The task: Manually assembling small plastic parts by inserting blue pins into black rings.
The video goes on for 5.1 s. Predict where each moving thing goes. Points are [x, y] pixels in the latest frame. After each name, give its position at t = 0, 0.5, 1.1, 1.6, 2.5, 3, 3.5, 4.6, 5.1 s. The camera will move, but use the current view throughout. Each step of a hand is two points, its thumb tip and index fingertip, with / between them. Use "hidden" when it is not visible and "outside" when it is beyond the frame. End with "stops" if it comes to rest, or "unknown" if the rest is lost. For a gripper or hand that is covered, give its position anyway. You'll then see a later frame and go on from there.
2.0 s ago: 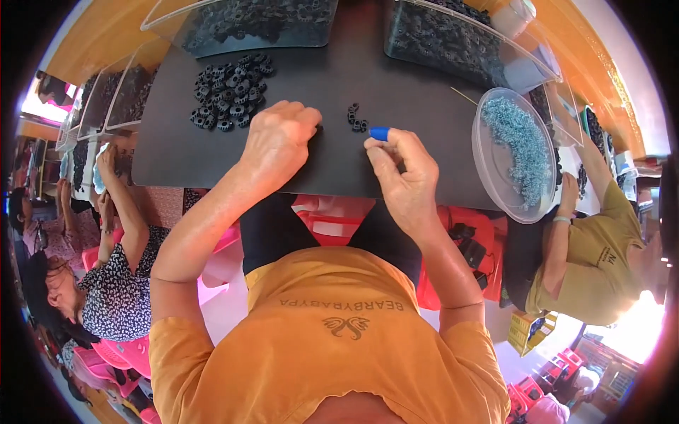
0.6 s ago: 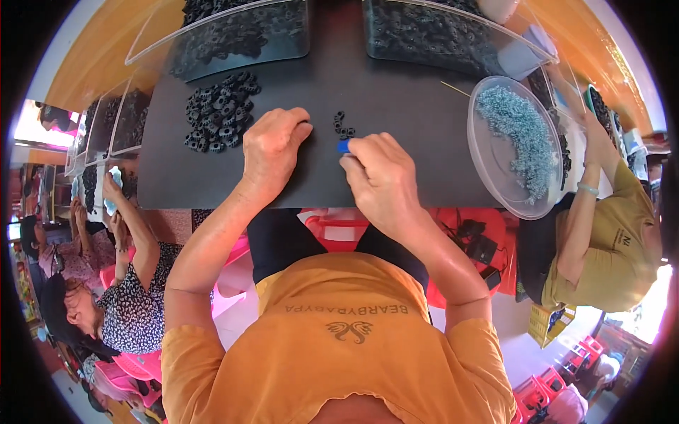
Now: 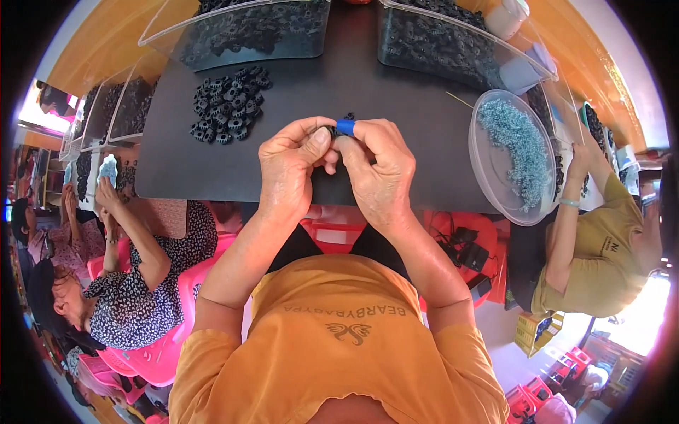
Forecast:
black plastic ring: [329, 131] [335, 144] [334, 150] [334, 156] [329, 150] hidden hidden hidden hidden
left hand: [326, 129]/[332, 122] [330, 140]/[340, 134] [330, 148]/[340, 141] [335, 156]/[342, 149] [324, 149]/[333, 144] [311, 147]/[311, 142] [316, 153]/[320, 142] [260, 85]/[258, 85] [281, 94]/[284, 91]
right hand: [343, 143]/[347, 134] [355, 147]/[355, 144] [347, 152]/[346, 147] [350, 157]/[356, 151] [341, 154]/[344, 148] [379, 158]/[379, 147] stops

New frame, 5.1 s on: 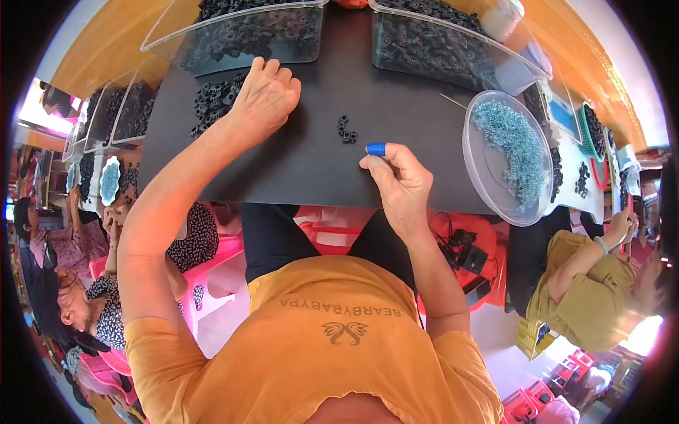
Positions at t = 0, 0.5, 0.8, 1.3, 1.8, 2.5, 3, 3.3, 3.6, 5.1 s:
black plastic ring: hidden [299, 123] [315, 143] [326, 159] [336, 153] [350, 161] [347, 165] [338, 162] [326, 156] [330, 185]
small blue pin: hidden hidden hidden hidden hidden [429, 153] [380, 164] [350, 172] [352, 167] hidden
left hand: [279, 98]/[281, 95] [300, 133]/[299, 120] [320, 149]/[315, 140] [331, 164]/[326, 154] [335, 152]/[336, 140] [349, 163]/[352, 150] [345, 166]/[348, 153] [337, 160]/[342, 151] [335, 164]/[336, 154] [338, 192]/[336, 183]
right hand: [371, 160]/[371, 153] [425, 159]/[429, 153] [500, 156]/[500, 148] [492, 153]/[497, 152] [500, 148]/[506, 147] [442, 144]/[437, 146] [367, 158]/[363, 156] [358, 166]/[357, 163] [361, 161]/[358, 160] [341, 174]/[343, 176]

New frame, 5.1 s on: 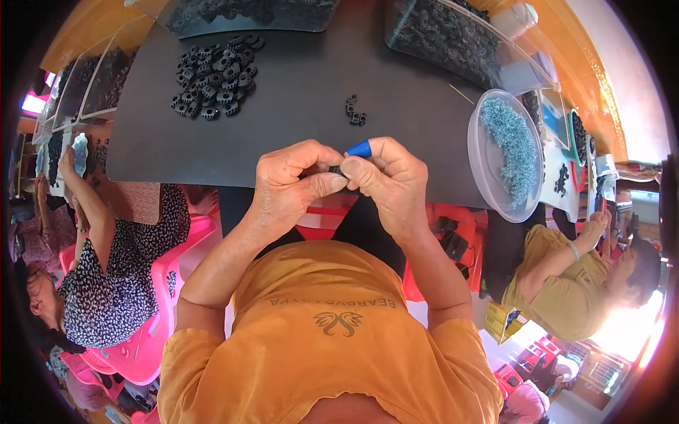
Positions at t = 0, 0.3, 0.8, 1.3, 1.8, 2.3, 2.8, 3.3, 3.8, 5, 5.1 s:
black plastic ring: [336, 171] [332, 156] [330, 152] [333, 149] [341, 156] [338, 159] [337, 158] [313, 136] hidden hidden hidden
small black plastic insert: [363, 118] [363, 118] [361, 127] [359, 138] [356, 149] [349, 159] [336, 148] [324, 138] hidden hidden hidden
left hand: [346, 179]/[343, 169] [333, 163]/[338, 151] [331, 158]/[334, 144] [336, 157]/[339, 143] [343, 164]/[346, 149] [343, 166]/[347, 154] [340, 165]/[344, 154] [310, 144]/[314, 129] [307, 151]/[318, 134] outside outside
right hand: [350, 158]/[350, 160] [375, 143]/[378, 138] [365, 128]/[372, 116] [368, 142]/[378, 132] [360, 157]/[364, 147] [356, 162]/[360, 152] [354, 161]/[359, 158] [364, 157]/[366, 138] [367, 159]/[364, 147] [535, 314]/[502, 288] [549, 353]/[500, 323]

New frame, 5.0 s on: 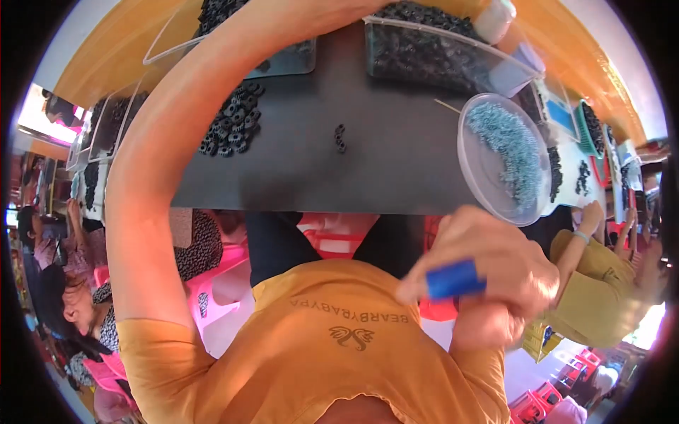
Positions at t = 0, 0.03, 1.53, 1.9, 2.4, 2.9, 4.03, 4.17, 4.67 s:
black plastic ring: hidden hidden hidden hidden [252, 159] [251, 162] [310, 183] [316, 183] [319, 184]
pile of black plastic rings: [233, 120] [233, 120] [257, 113] stops
left hand: outside outside [247, 100]/[226, 90] [229, 108]/[220, 94] [258, 165]/[252, 151] [253, 164]/[249, 153] [311, 187]/[304, 177] [320, 188]/[311, 178] [326, 191]/[315, 182]
right hand: [465, 298]/[435, 275] [482, 344]/[432, 309] [350, 250]/[340, 255] [357, 235]/[347, 242] [351, 220]/[347, 225] [395, 187]/[402, 186] [471, 153]/[471, 142] [473, 154]/[473, 143] [479, 153]/[477, 146]

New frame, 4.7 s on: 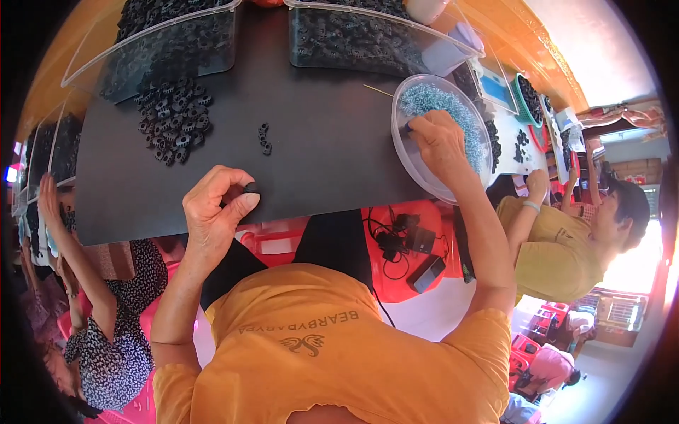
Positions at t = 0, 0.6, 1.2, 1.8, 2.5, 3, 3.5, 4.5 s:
black plastic ring: [250, 189] [251, 188] [269, 183] [258, 182] [263, 190] [238, 173] [242, 172] [260, 178]
small blue pin: hidden hidden [325, 171] [273, 184] hidden hidden hidden hidden
small black plastic insert: [267, 151] [267, 151] [267, 151] [267, 151] [267, 151] hidden hidden [270, 171]
left hand: [259, 196]/[246, 187] [260, 194]/[248, 186] [274, 195]/[270, 178] [249, 175]/[255, 163] [262, 193]/[268, 180] [238, 176]/[238, 163] [239, 175]/[241, 162] [255, 178]/[262, 169]
right hand: [419, 134]/[417, 127] [420, 130]/[424, 126] [342, 172]/[341, 157] [285, 191]/[285, 180] [276, 187]/[283, 180] [275, 152]/[291, 144] [285, 149]/[289, 143] [275, 174]/[275, 165]

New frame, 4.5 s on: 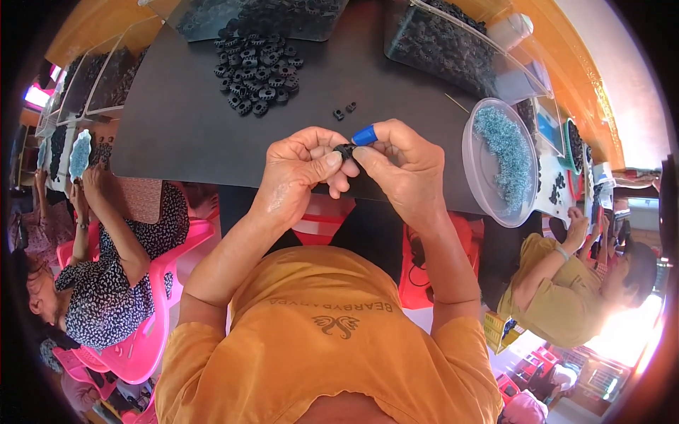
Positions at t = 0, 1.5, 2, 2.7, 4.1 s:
black plastic ring: [343, 152] [321, 144] hidden hidden hidden
small black plastic insert: [353, 148] [333, 147] hidden hidden hidden
left hand: [339, 150]/[346, 143] [322, 148]/[327, 136] [316, 167]/[331, 150] [340, 138]/[344, 132] [288, 91]/[300, 71]
right hand: [360, 152]/[364, 143] [381, 152]/[380, 146] [375, 157]/[375, 151] [418, 167]/[417, 157] [480, 140]/[486, 143]

